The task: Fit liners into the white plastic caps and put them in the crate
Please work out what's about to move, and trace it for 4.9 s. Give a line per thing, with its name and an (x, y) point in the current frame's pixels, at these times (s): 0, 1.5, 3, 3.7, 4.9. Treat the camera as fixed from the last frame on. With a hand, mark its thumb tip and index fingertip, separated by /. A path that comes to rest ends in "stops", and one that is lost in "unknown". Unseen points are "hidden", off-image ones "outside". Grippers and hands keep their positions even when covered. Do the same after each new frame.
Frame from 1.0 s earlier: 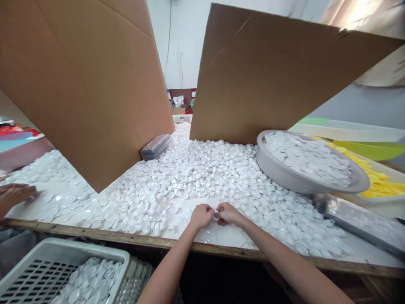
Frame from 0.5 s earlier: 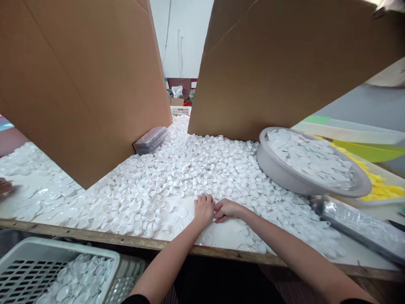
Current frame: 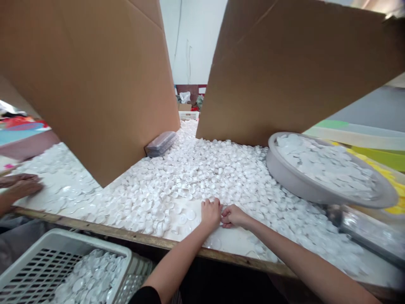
left hand: (221, 205)/(218, 205) (218, 218)/(220, 208) (218, 206)/(218, 205) (109, 233)/(103, 237) (222, 223)/(223, 214)
right hand: (220, 222)/(222, 219) (235, 218)/(234, 212) (221, 223)/(224, 223) (208, 214)/(206, 217) (236, 211)/(233, 207)

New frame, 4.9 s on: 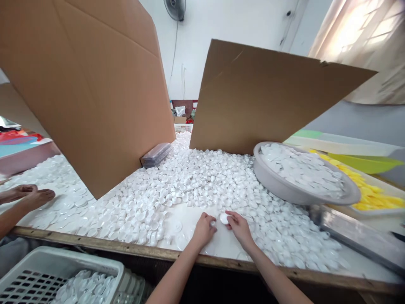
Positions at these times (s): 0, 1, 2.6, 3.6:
white plastic cap: (213, 224) (215, 226) (53, 301) hidden
left hand: (215, 229)/(216, 220) (212, 213)/(211, 213) (60, 292)/(53, 294) (187, 208)/(188, 200)
right hand: (228, 217)/(225, 213) (215, 228)/(217, 230) (207, 223)/(205, 216) (220, 222)/(218, 213)

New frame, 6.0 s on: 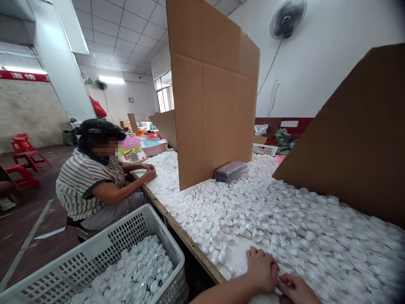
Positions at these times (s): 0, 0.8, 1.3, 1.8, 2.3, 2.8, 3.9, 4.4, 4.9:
left hand: (278, 268)/(277, 268) (278, 265)/(277, 259) (276, 258)/(271, 261) (172, 229)/(166, 227) (302, 269)/(292, 253) (285, 295)/(282, 279) (284, 270)/(282, 267) (288, 268)/(284, 268) (171, 236)/(167, 229)
right hand: (272, 279)/(279, 288) (279, 289)/(281, 286) (273, 282)/(275, 281) unknown

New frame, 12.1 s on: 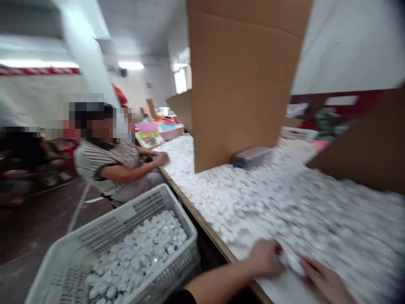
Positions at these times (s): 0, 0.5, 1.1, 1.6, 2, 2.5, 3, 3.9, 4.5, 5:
left hand: (286, 269)/(281, 253) (281, 264)/(283, 250) (288, 244)/(284, 242) (289, 243)/(282, 247) (179, 214)/(174, 217) (295, 251)/(293, 239) (286, 265)/(291, 258) (291, 248)/(286, 246) (298, 254)/(293, 252) (174, 206)/(171, 206)

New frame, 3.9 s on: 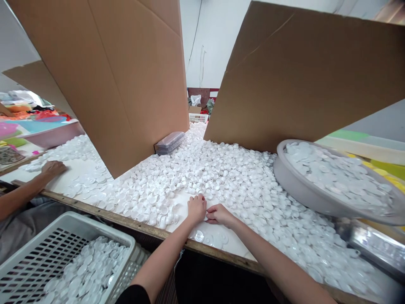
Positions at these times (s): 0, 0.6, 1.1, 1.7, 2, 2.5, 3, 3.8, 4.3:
white plastic cap: hidden hidden hidden hidden (205, 208) (205, 212) (206, 212) (209, 206) (194, 200)
round white liner: hidden hidden hidden hidden (222, 211) (208, 205) (207, 211) hidden hidden
left hand: (205, 200)/(203, 200) (208, 201)/(206, 201) (83, 237)/(79, 240) (184, 201)/(179, 200) (205, 212)/(205, 204) (208, 217)/(205, 203) (208, 218)/(206, 202) (207, 200)/(206, 201) (197, 198)/(194, 199)
right hand: (205, 215)/(207, 214) (207, 217)/(209, 219) (219, 208)/(216, 200) (221, 219)/(218, 217) (222, 210)/(220, 210) (210, 209)/(208, 209) (208, 214)/(208, 209) (209, 216)/(211, 213) (202, 215)/(202, 214)

